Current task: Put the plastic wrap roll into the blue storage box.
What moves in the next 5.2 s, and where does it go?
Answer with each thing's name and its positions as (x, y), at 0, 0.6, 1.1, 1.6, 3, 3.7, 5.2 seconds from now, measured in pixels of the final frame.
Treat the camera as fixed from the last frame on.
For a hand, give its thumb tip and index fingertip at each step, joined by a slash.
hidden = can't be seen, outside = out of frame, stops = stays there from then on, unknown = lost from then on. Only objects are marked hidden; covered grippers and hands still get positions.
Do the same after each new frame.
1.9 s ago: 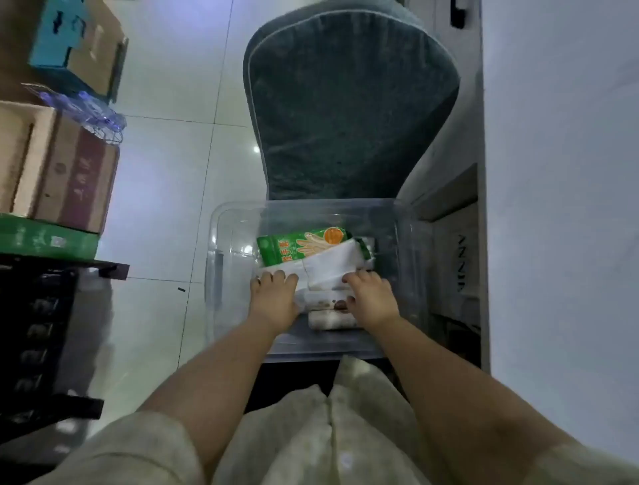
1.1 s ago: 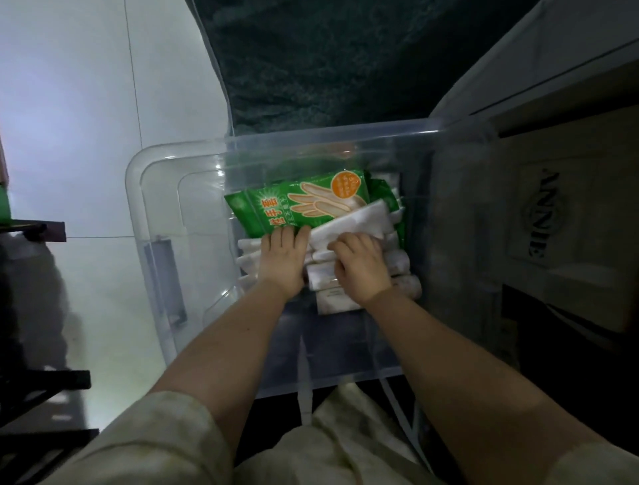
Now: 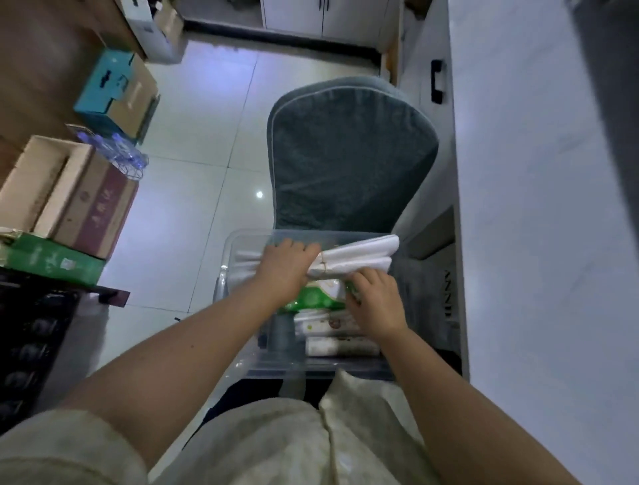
large banded bundle of white plastic bags: (315, 262) (381, 287) outside hidden outside stops
left hand: (306, 275)/(313, 250) (360, 284)/(398, 266) outside unknown
right hand: (353, 297)/(350, 284) (398, 384)/(404, 377) outside unknown

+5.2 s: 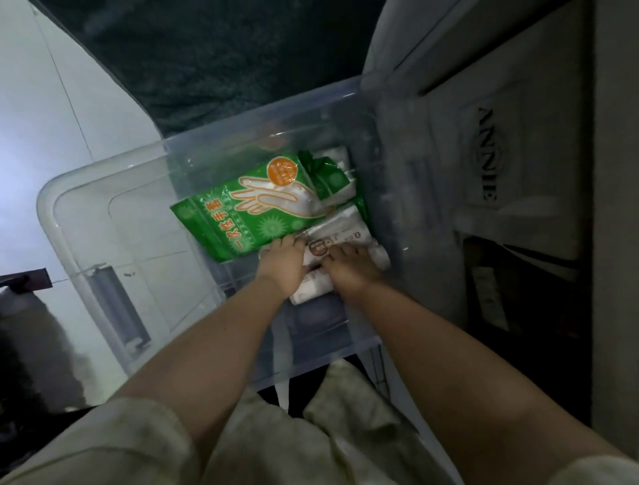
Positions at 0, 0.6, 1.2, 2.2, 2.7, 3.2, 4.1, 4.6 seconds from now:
plastic wrap roll with bear label: (319, 241) (263, 213) outside outside outside outside outside outside
plastic wrap roll with bear label: (337, 275) (309, 267) outside outside outside outside outside outside
left hand: (308, 264)/(303, 237) (228, 255)/(215, 212) outside/(248, 477) outside outside outside outside outside
right hand: (333, 271)/(326, 258) (324, 278)/(297, 242) outside outside outside outside outside outside

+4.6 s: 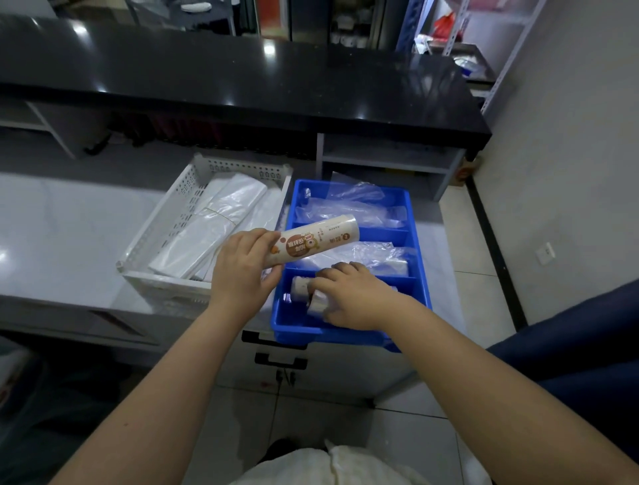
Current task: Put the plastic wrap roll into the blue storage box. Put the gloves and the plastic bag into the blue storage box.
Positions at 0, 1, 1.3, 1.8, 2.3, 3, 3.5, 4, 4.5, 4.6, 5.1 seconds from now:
plastic wrap roll with bear label: (308, 240) (365, 302) (347, 293) hidden hidden hidden hidden hidden hidden hidden hidden
unlabelled roll of clear plastic wrap: (351, 305) (411, 256) (400, 269) (352, 292) (364, 300) stops
left hand: (278, 267)/(273, 234) (335, 318)/(341, 285) (327, 312)/(331, 286) (268, 271)/(270, 251) (144, 302)/(143, 283) outside outside outside outside outside outside
right hand: (323, 314)/(309, 285) (387, 263)/(371, 225) (372, 276)/(358, 239) (324, 300)/(300, 270) (198, 290)/(184, 272) outside outside outside outside outside outside

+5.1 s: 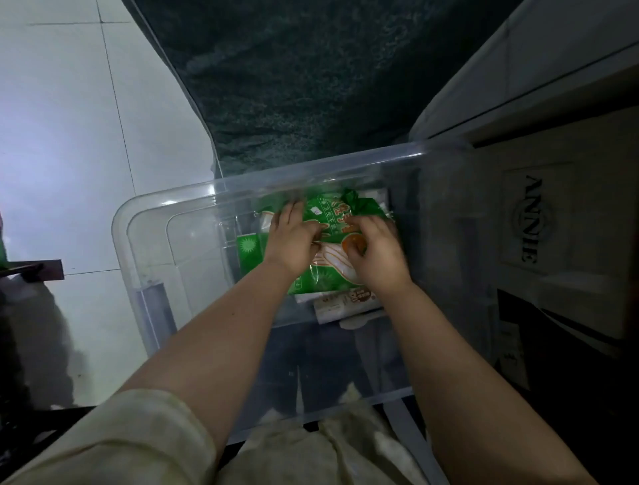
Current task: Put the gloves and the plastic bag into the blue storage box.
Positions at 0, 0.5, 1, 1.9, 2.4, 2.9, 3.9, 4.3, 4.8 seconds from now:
green packs of disposable gloves: (312, 245) (318, 252) (318, 254) (323, 319) outside outside outside outside outside
left hand: (319, 246)/(319, 229) (327, 257)/(303, 212) (325, 266)/(305, 229) (308, 335)/(315, 288) outside outside outside outside outside
right hand: (353, 242)/(349, 220) (355, 255)/(349, 237) (358, 264)/(351, 246) (449, 373)/(446, 338) outside outside outside outside outside

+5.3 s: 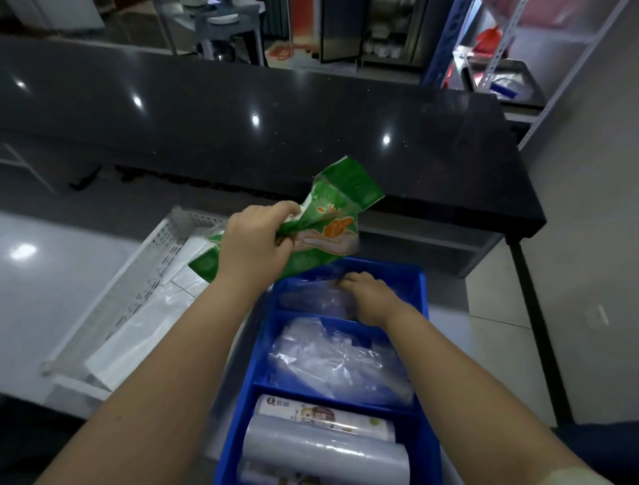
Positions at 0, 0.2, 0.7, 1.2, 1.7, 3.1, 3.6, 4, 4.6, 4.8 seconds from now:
green packs of disposable gloves: (298, 230) (300, 227) (302, 221) (361, 240) (371, 258) (348, 264) (341, 268) stops
loose clear plastic gloves: (329, 299) (330, 301) (336, 304) (374, 317) (373, 315) (368, 313) (346, 304) stops
left hand: (283, 239)/(294, 212) (284, 235)/(295, 208) (286, 228)/(295, 201) (359, 236)/(370, 208) (370, 256)/(378, 235) (339, 260)/(342, 243) (320, 294)/(328, 278) (326, 317)/(335, 304) (331, 319)/(337, 301) (338, 333)/(344, 310)
right hand: (351, 309)/(334, 280) (348, 311)/(327, 285) (341, 298)/(327, 287) (403, 331)/(386, 307) (411, 344)/(396, 319) (398, 329)/(386, 311) (353, 306)/(342, 288) (375, 314)/(366, 304) (369, 309)/(366, 302) (355, 327)/(359, 316)

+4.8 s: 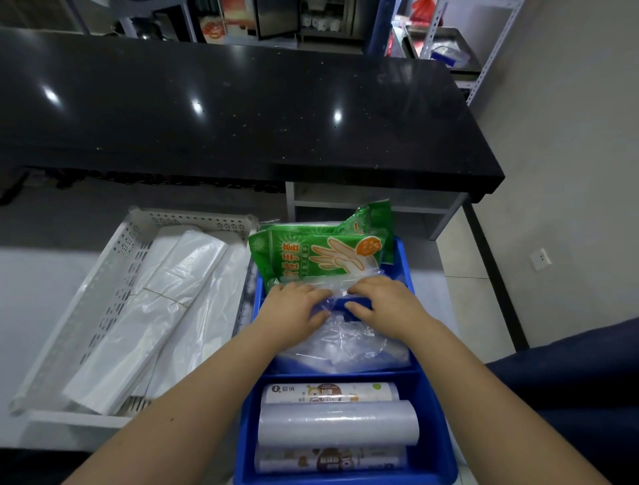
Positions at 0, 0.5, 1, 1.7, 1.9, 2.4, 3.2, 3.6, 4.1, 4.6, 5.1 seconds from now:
left hand: (330, 310)/(332, 287) (322, 297)/(322, 278) (134, 381)/(136, 356) outside outside outside outside outside outside outside outside
right hand: (346, 302)/(347, 290) (352, 291)/(346, 273) (182, 355)/(163, 336) outside outside outside outside outside outside outside outside

